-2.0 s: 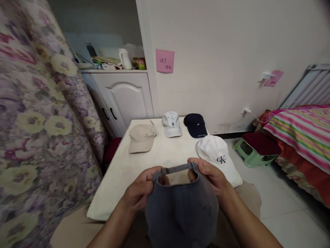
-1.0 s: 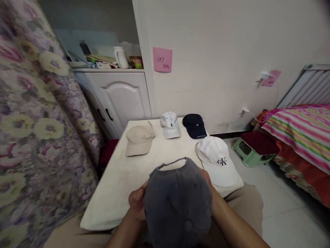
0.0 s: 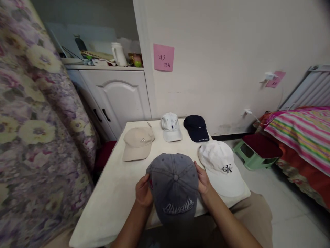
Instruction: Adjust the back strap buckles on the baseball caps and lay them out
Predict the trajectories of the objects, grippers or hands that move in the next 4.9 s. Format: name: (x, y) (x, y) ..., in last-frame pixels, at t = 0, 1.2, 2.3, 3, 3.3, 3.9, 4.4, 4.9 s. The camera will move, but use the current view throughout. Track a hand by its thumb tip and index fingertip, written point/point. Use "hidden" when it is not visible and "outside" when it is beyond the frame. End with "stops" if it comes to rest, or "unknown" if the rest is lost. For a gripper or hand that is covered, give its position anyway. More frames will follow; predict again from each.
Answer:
gray "Always" baseball cap: (174, 188) (175, 187) (178, 190) (173, 195) (176, 198) (183, 200) (186, 203) (186, 205)
left hand: (153, 177)/(155, 175) (156, 171)/(158, 169) (157, 176)/(159, 175) (154, 171)/(160, 167) (157, 174)/(161, 170) (165, 181)/(164, 176) (167, 190)/(171, 181) unknown
right hand: (193, 164)/(186, 168) (189, 163)/(185, 164) (197, 163)/(191, 166) (194, 188)/(189, 182) (197, 201)/(192, 185) (209, 197)/(197, 186) (208, 191)/(200, 183) (209, 182)/(198, 183)

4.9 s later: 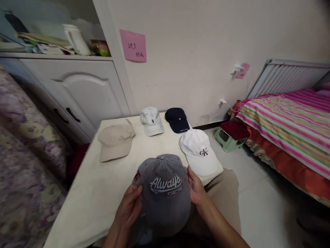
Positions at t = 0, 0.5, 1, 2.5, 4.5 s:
gray "Always" baseball cap: (164, 193) (164, 195) (164, 199) (160, 200) (159, 161)
right hand: (185, 168)/(176, 171) (185, 178)/(178, 172) (184, 178)/(178, 173) (178, 168)/(171, 172) (173, 156)/(171, 152)

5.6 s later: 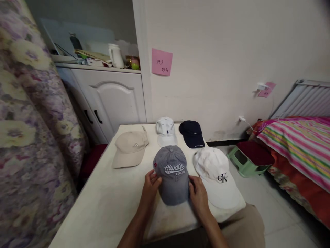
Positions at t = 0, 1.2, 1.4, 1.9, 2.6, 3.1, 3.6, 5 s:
left hand: (161, 176)/(154, 171) (163, 181)/(156, 170) (162, 178)/(156, 169) (161, 182)/(155, 172) (159, 180)/(154, 172) (154, 160)/(152, 158) (157, 159)/(162, 156) (158, 165)/(160, 165)
right hand: (190, 183)/(188, 177) (187, 169)/(187, 169) (187, 170)/(188, 170) (189, 173)/(189, 173) stops

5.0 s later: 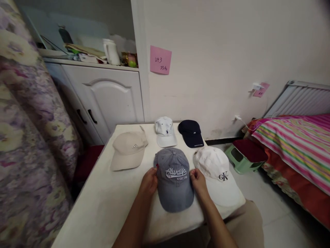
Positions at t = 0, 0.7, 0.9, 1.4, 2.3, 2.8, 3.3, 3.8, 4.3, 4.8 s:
left hand: (159, 165)/(161, 165) (159, 177)/(154, 172) (167, 186)/(157, 176) (171, 190)/(160, 172) (165, 169)/(163, 162) (157, 164)/(155, 159) unknown
right hand: (191, 173)/(191, 175) (193, 175)/(192, 176) (193, 177)/(192, 176) (194, 183)/(194, 178) (195, 183)/(193, 181) stops

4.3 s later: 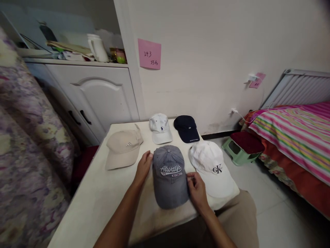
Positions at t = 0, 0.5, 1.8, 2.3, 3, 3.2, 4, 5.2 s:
left hand: (151, 154)/(152, 152) (164, 161)/(165, 158) (169, 153)/(170, 153) (168, 152)/(170, 154) (169, 153)/(171, 154) (168, 153)/(171, 154) (163, 151)/(167, 151) (117, 167)/(121, 165)

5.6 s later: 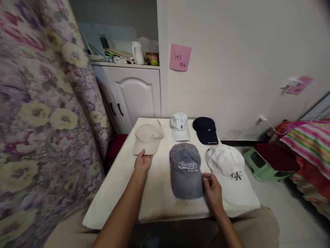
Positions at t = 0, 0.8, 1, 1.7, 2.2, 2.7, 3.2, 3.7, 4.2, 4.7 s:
beige baseball cap: (147, 138) (145, 145) (144, 163) (144, 178) (145, 188) (145, 217) (153, 224) (151, 232) outside outside
left hand: (145, 150)/(144, 145) (144, 155)/(143, 150) (143, 178)/(142, 168) (131, 204)/(129, 192) (135, 223)/(133, 207) (119, 205)/(123, 193) (130, 207)/(137, 190) (129, 213)/(133, 202) (141, 221)/(149, 208) (186, 238)/(190, 227)
right hand: (204, 178)/(203, 176) (204, 177)/(203, 176) (211, 179)/(209, 179) (161, 210)/(161, 205) (161, 203)/(159, 195) (172, 231)/(165, 215) (182, 239)/(175, 222) (187, 223)/(176, 215) (219, 220)/(202, 206) outside/(242, 243)

